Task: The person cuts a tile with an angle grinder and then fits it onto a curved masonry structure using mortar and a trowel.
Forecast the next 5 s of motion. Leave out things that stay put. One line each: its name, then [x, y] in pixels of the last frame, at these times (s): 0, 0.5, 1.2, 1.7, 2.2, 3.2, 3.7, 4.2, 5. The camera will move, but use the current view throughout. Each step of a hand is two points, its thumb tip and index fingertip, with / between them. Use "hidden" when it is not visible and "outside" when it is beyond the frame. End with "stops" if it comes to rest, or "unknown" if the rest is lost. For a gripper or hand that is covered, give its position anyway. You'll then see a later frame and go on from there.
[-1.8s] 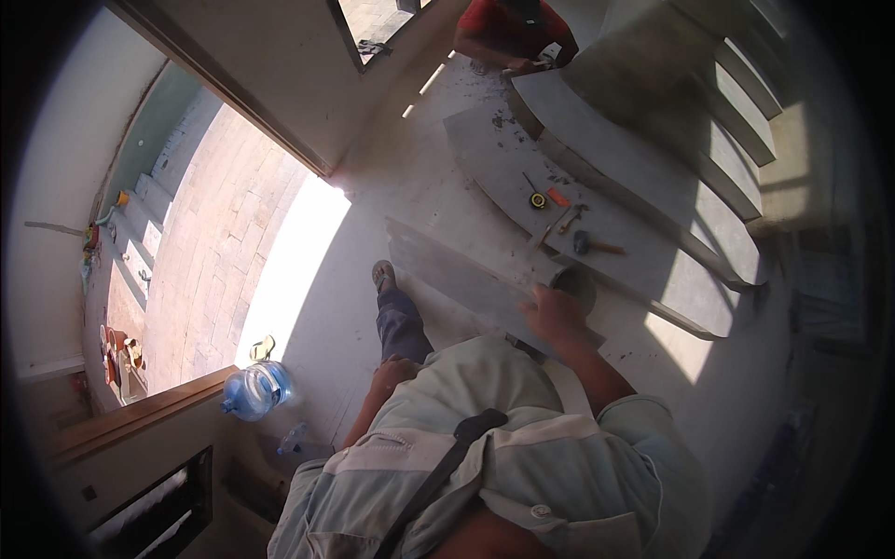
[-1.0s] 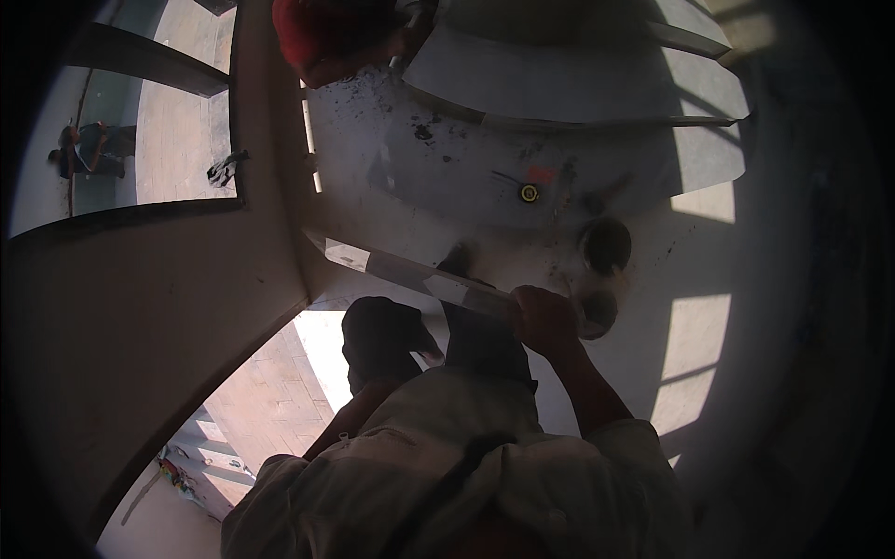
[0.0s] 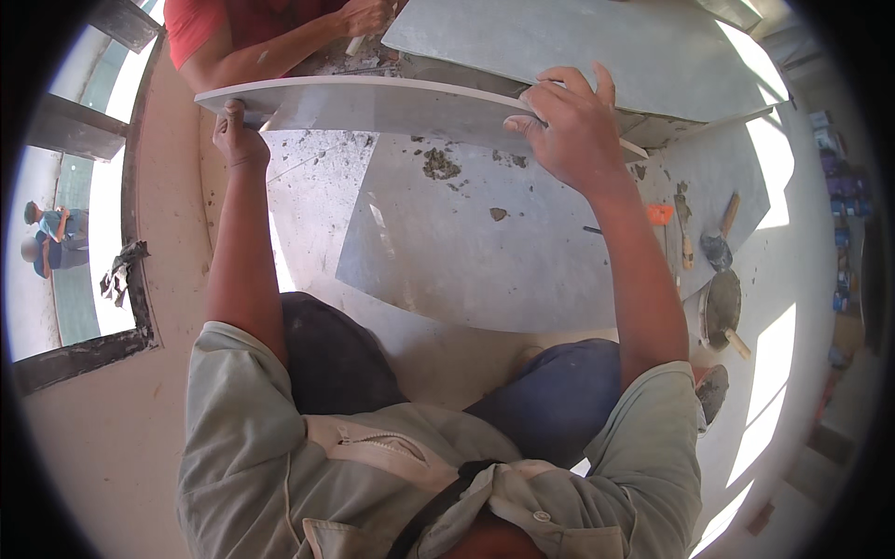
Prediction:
long gray tile: [413, 109] [407, 112] [386, 112] [389, 116] [396, 115] [418, 105] [397, 103] [402, 98] [397, 109]
wooden-handled putty knife: [684, 226] [684, 226] [684, 226] [684, 226] [684, 226] [684, 226] [684, 226] [693, 224] [611, 165]
left hand: [225, 100]/[236, 92] [232, 113]/[240, 112] [227, 123]/[238, 119] [236, 125]/[247, 122] [246, 128]/[278, 133] [275, 94]/[305, 82] [260, 100]/[296, 86] [269, 98]/[305, 85] [269, 101]/[302, 100]
right hand: [511, 121]/[527, 105] [470, 106]/[485, 99] [448, 103]/[463, 97] [452, 105]/[462, 95] [451, 106]/[462, 95] [655, 115]/[662, 104] [686, 235]/[695, 236] [685, 235]/[692, 234] [589, 184]/[597, 194]

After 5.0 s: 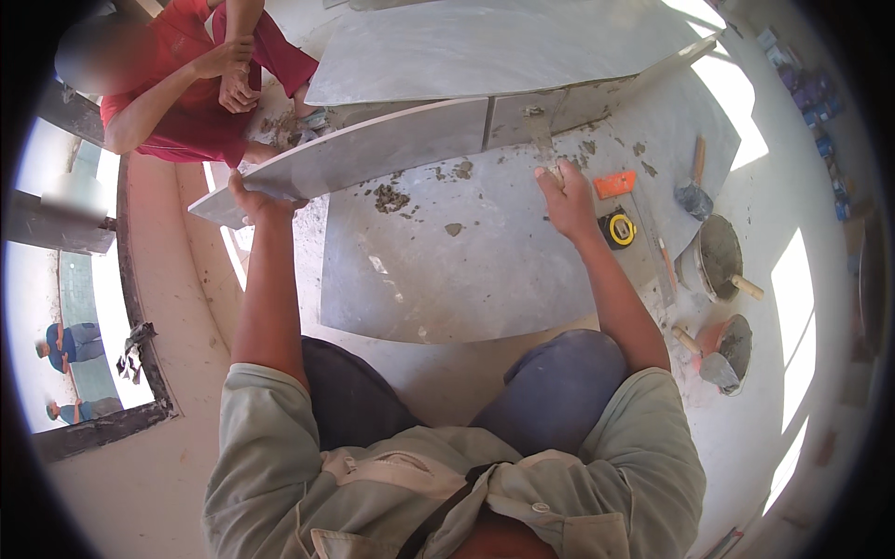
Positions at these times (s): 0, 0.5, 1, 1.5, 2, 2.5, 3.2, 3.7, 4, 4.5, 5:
wooden-handled putty knife: [544, 147] [621, 163] [649, 174] [650, 186] stops
left hand: [231, 175]/[262, 167] [230, 168]/[257, 159] [233, 160]/[255, 154] [232, 163]/[257, 151] [237, 155]/[261, 152] [238, 148]/[257, 145] [249, 149]/[275, 138] [276, 135]/[282, 178] [275, 132]/[278, 183] [260, 138]/[279, 143] [261, 132]/[276, 132]
right hand: [535, 174]/[549, 181] [622, 175]/[627, 179] [647, 190]/[656, 191] [518, 142]/[532, 141] [489, 133]/[505, 134] [487, 132]/[506, 133] [494, 131]/[514, 134] [494, 130]/[513, 132] [492, 129]/[512, 131] [486, 130]/[508, 132] [483, 131]/[505, 133]

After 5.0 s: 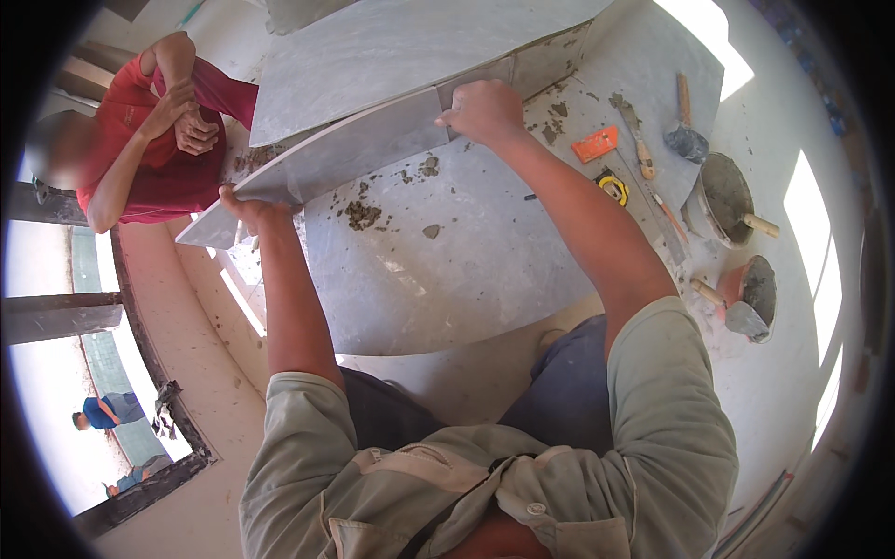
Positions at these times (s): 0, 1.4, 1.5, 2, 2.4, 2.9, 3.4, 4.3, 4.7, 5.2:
long gray tile: [315, 165] [316, 169] [308, 174] [314, 167] [320, 172] [319, 185] [309, 201] [197, 198] [206, 197] [206, 190]
wooden-handled putty knife: [638, 138] [638, 138] [638, 138] [638, 138] [638, 138] [639, 135] [595, 128] [432, 139] [426, 154] [440, 145]
left hand: [227, 181]/[246, 174] [235, 178]/[250, 222] [256, 159]/[222, 199] [347, 138]/[302, 128] [350, 154]/[310, 152] [328, 189]/[321, 178] [319, 201]/[315, 189] [197, 237]/[185, 234] [202, 236]/[190, 232] [209, 227]/[197, 226]
right hand: [443, 123]/[468, 119] [455, 120]/[477, 118] [455, 119]/[477, 119] [454, 120]/[477, 120] [459, 129]/[482, 126] [642, 141]/[657, 141] [611, 148]/[605, 127] [430, 134]/[438, 112] [420, 156]/[431, 129] [432, 142]/[441, 117]

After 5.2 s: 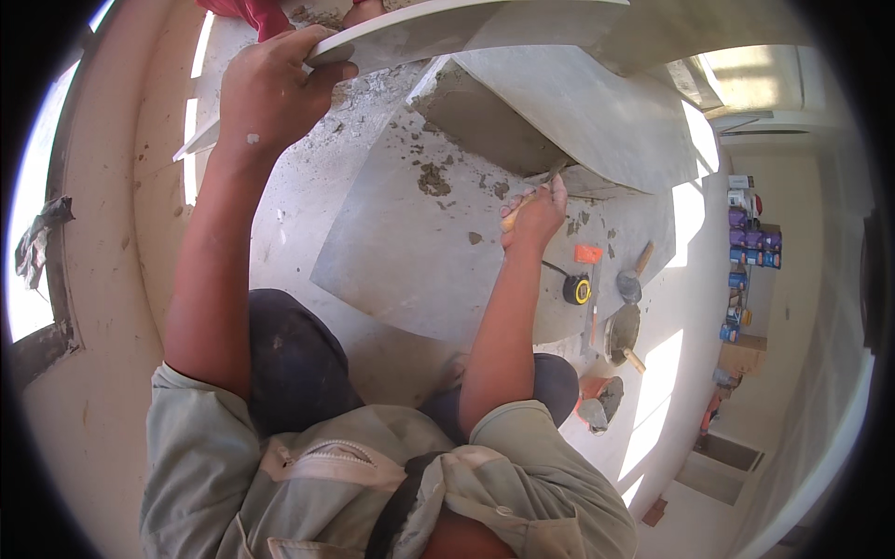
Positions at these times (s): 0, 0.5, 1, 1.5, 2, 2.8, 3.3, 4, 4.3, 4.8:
long gray tile: [399, 35] [404, 41] [405, 42] [388, 45] [383, 43] [395, 16] [404, 21] [394, 24] stops
wooden-handled putty knife: [538, 191] [542, 187] [504, 190] [495, 181] [513, 196] [515, 195] [520, 194] [533, 186] [502, 166] [501, 168]
left hand: [347, 65]/[331, 47] [356, 66]/[339, 38] [351, 67]/[338, 43] [347, 62]/[333, 42] [344, 68]/[325, 44] [324, 65]/[312, 41] [330, 70]/[326, 44] [330, 69]/[316, 50] stops
right hand: [538, 185]/[546, 170] [541, 181]/[552, 168] [508, 177]/[517, 161] [501, 179]/[510, 164] [509, 183]/[519, 170] [495, 184]/[510, 171] [504, 185]/[515, 175] [510, 178]/[522, 166] [498, 164]/[509, 152] [496, 163]/[506, 150]

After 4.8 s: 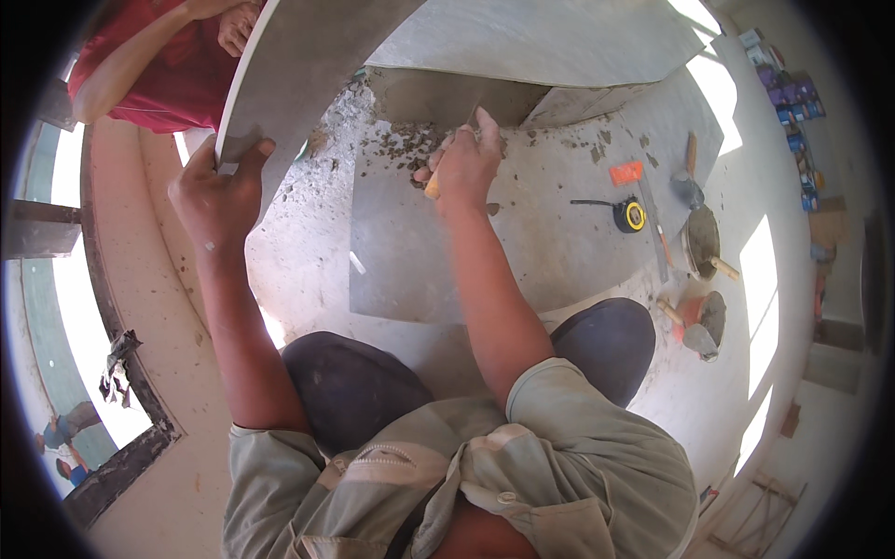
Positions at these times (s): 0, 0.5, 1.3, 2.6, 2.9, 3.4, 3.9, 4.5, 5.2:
long gray tile: [287, 77] [295, 80] [306, 82] [333, 90] [340, 82] [332, 88] [332, 90] [337, 76] [392, 129]
wooden-handled putty knife: [461, 136] [505, 133] [483, 142] [545, 154] [554, 145] [545, 155] [546, 135] [534, 144] [561, 198]
left hand: [264, 140]/[241, 132] [268, 141]/[245, 126] [278, 139]/[255, 121] [303, 126]/[276, 110] [309, 125]/[282, 105] [306, 127]/[278, 108] [305, 130]/[276, 108] [306, 132]/[280, 122] [344, 159]/[333, 137]
right hand: [471, 130]/[480, 111] [502, 128]/[508, 109] [489, 142]/[495, 124] [545, 169]/[545, 149] [554, 153]/[550, 135] [546, 166]/[551, 166] [545, 149]/[550, 152] [534, 154]/[539, 156] [547, 162]/[564, 143]

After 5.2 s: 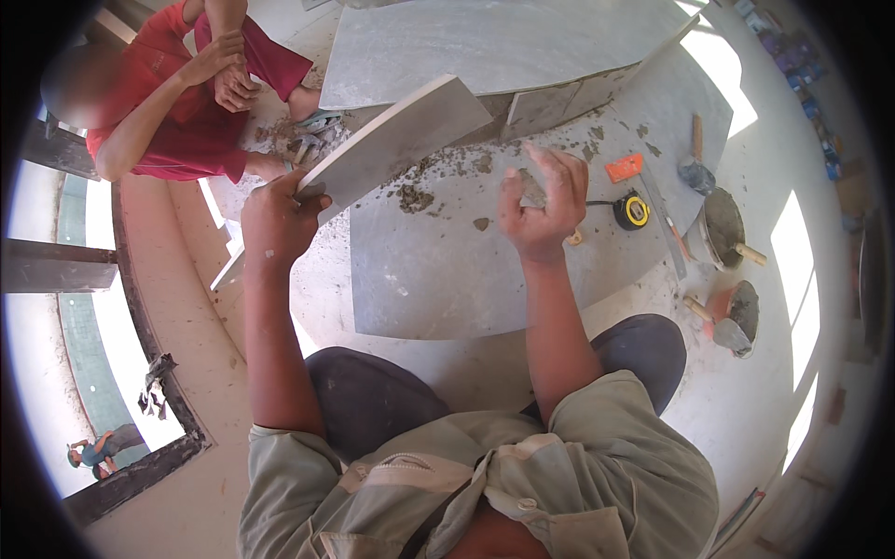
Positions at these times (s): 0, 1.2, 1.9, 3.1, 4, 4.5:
left hand: [324, 198]/[313, 181] [372, 168]/[366, 153] [266, 182]/[199, 189] [190, 210]/[212, 203] [208, 212]/[224, 213] [202, 203]/[219, 202]
right hand: [504, 169]/[517, 148] [418, 147]/[407, 130] [418, 145]/[404, 128] [437, 135]/[429, 118] [506, 155]/[521, 142] [501, 134]/[512, 123]

